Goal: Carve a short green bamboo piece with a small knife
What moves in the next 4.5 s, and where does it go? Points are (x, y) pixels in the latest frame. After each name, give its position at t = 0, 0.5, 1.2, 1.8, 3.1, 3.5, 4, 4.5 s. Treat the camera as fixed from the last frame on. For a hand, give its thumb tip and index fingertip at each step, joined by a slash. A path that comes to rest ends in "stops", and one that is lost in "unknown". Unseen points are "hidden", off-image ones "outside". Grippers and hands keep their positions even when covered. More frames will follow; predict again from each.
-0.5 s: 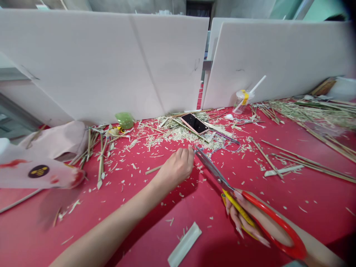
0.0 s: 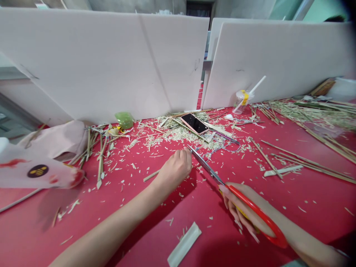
scissors with red and yellow handles: (232, 192) (229, 186) (226, 165) (229, 177) (229, 177) (228, 180) (232, 167) (243, 157)
thin bamboo stick with pointed head: (156, 174) (156, 172) (186, 173) (188, 171) (196, 184) (196, 153) (178, 141) (187, 149)
left hand: (181, 157)/(186, 150) (183, 159)/(188, 159) (198, 158)/(196, 162) (198, 159)/(195, 166) (201, 160)/(195, 168) (196, 155)/(194, 164) (182, 143)/(174, 153) (191, 152)/(187, 163)

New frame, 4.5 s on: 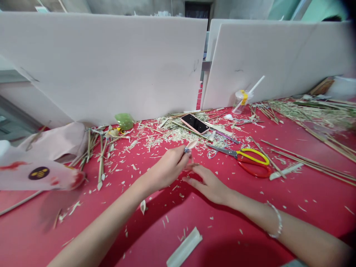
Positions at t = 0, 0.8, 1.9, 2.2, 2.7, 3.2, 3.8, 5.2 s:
thin bamboo stick with pointed head: (187, 150) (206, 157) (209, 155) (214, 151) (221, 152) (223, 153) (223, 153) (221, 157)
small pale leaf-shaped bamboo tip: (144, 207) (144, 207) (146, 211) (185, 177) (186, 163) (187, 163) (185, 166) (185, 170)
left hand: (191, 152)/(188, 163) (158, 195)/(140, 202) (154, 198)/(153, 203) (187, 181)/(188, 178) (186, 161)/(187, 169) (188, 161)/(188, 169) (185, 159)/(190, 168) (189, 170)/(192, 175)
right hand: (185, 179)/(181, 172) (201, 158)/(202, 163) (204, 157)/(204, 160) (209, 153)/(208, 157) (212, 153)/(211, 154) (213, 153)/(212, 154) (212, 154)/(210, 154) (212, 160)/(208, 161)

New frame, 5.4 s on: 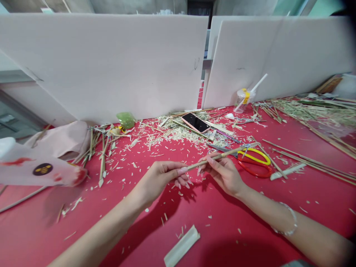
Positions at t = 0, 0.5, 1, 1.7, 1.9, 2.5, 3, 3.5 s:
thin bamboo stick with pointed head: (220, 156) (224, 153) (234, 157) (233, 157) (238, 151) (199, 178) (187, 181) (126, 153)
small pale leaf-shaped bamboo tip: (183, 170) (186, 165) (193, 173) (193, 174) (197, 168) (202, 216) (189, 221) (123, 170)
left hand: (189, 170)/(191, 175) (191, 167)/(191, 175) (198, 174)/(198, 184) (198, 175)/(198, 186) (194, 165)/(197, 176) (197, 165)/(199, 171) (195, 170)/(192, 174) (137, 142)/(132, 143)
right hand: (209, 159)/(205, 162) (210, 157)/(210, 157) (200, 172)/(205, 168) (198, 174)/(203, 170) (203, 164)/(205, 163) (194, 189)/(197, 194) (190, 187)/(195, 196) (189, 182)/(193, 188)

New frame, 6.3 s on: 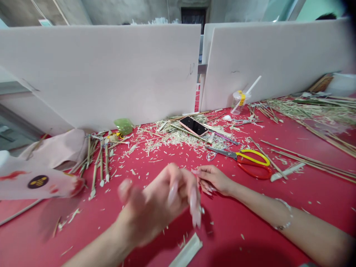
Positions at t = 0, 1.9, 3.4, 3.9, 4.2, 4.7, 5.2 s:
left hand: (145, 169)/(180, 191) (172, 183)/(180, 188) unknown
right hand: (195, 171)/(200, 181) (147, 229)/(174, 225) (155, 193)/(178, 210) (169, 169)/(170, 172) (215, 130)/(214, 131) (207, 141)/(208, 141) (205, 138)/(210, 140)

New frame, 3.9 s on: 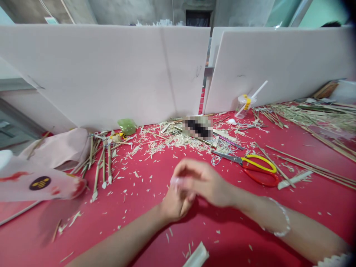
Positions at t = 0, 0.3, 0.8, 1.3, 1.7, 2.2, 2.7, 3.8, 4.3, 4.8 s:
short green bamboo piece with pale inside: (197, 256) (197, 256) (197, 256) (197, 256) (197, 256) (197, 256) (197, 256) (197, 256) (197, 256) (206, 236)
long green bamboo strip: hidden hidden hidden (194, 134) (201, 131) (194, 154) (198, 150) (197, 159) (192, 143) (193, 144)
left hand: (189, 190)/(191, 202) (190, 186)/(189, 205) (188, 183)/(189, 203) (188, 183)/(188, 205) (188, 181)/(186, 204) (189, 178)/(200, 190) (188, 174)/(198, 172) (185, 186)/(201, 195) (213, 204)/(211, 176) (208, 243)/(197, 242)
right hand: (178, 175)/(179, 178) (219, 134)/(219, 135) (211, 145)/(212, 144) (209, 141)/(214, 144) (214, 132)/(216, 131) (201, 173)/(199, 170) (201, 176)/(202, 172) (201, 173)/(202, 172) (208, 165)/(208, 150) (246, 135)/(238, 141)

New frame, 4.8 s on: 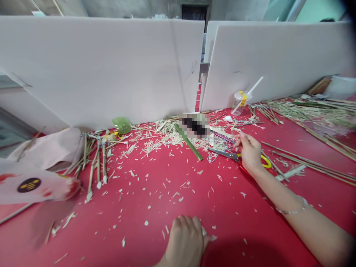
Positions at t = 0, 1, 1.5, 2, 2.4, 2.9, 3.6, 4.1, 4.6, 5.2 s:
short green bamboo piece with pale inside: (202, 232) (186, 195) (188, 187) (191, 203) (188, 171) (186, 180) (181, 197) (188, 194) (188, 193) (179, 185)
small knife with dark red handle: (224, 137) (231, 129) (216, 161) (200, 182) (213, 161) (208, 133) (178, 184) (181, 179) (181, 177) (179, 173)
left hand: (204, 240)/(194, 238) (187, 171)/(186, 192) (200, 187)/(186, 195) (208, 218)/(188, 195) (182, 170)/(187, 165) unknown
right hand: (241, 132)/(234, 138) (235, 136)/(238, 139) (200, 170)/(212, 181) (190, 199)/(197, 205) (194, 178)/(199, 183) (202, 137)/(204, 147) (194, 132)/(198, 127) (187, 132)/(197, 116) (192, 125)/(199, 116) (195, 185)/(190, 186)

